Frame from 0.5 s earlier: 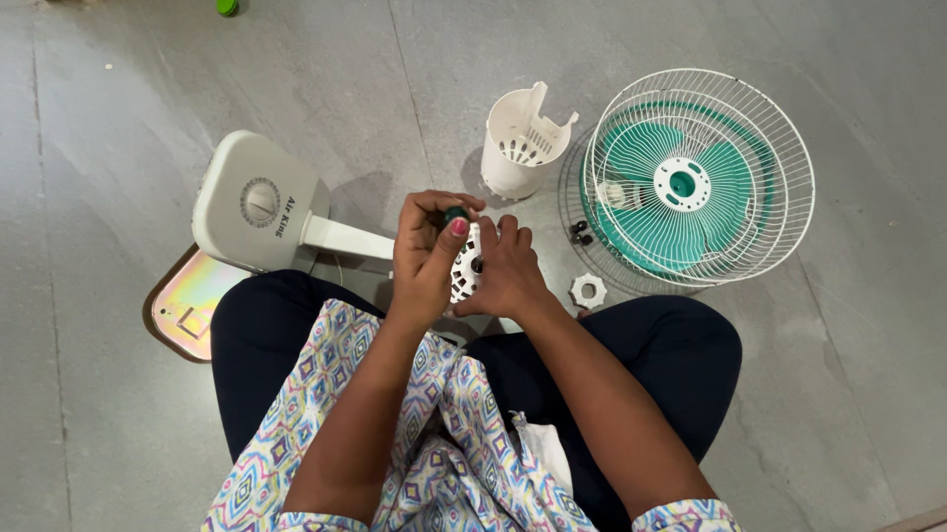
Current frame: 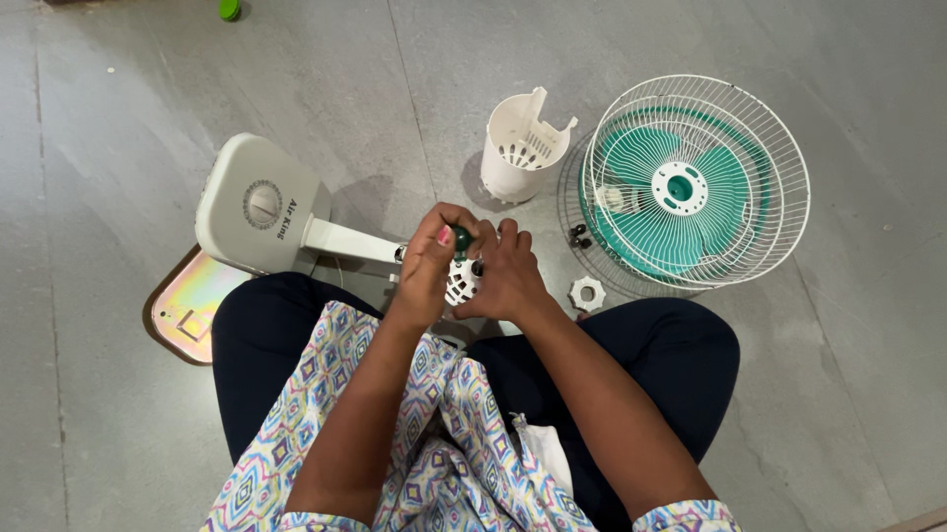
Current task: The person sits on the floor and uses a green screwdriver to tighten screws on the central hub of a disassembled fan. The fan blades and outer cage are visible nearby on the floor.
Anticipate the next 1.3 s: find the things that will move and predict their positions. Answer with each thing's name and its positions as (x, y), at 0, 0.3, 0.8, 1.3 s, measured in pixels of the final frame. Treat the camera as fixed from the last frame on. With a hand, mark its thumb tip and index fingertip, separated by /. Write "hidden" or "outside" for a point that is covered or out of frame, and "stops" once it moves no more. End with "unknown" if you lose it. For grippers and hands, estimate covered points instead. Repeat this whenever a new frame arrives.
left hand: (446, 232)/(471, 233) (421, 218)/(443, 214) (434, 228)/(457, 219) (481, 248)/(477, 250)
right hand: (460, 315)/(483, 224) (459, 316)/(486, 224) (461, 308)/(485, 225) (456, 310)/(468, 242)

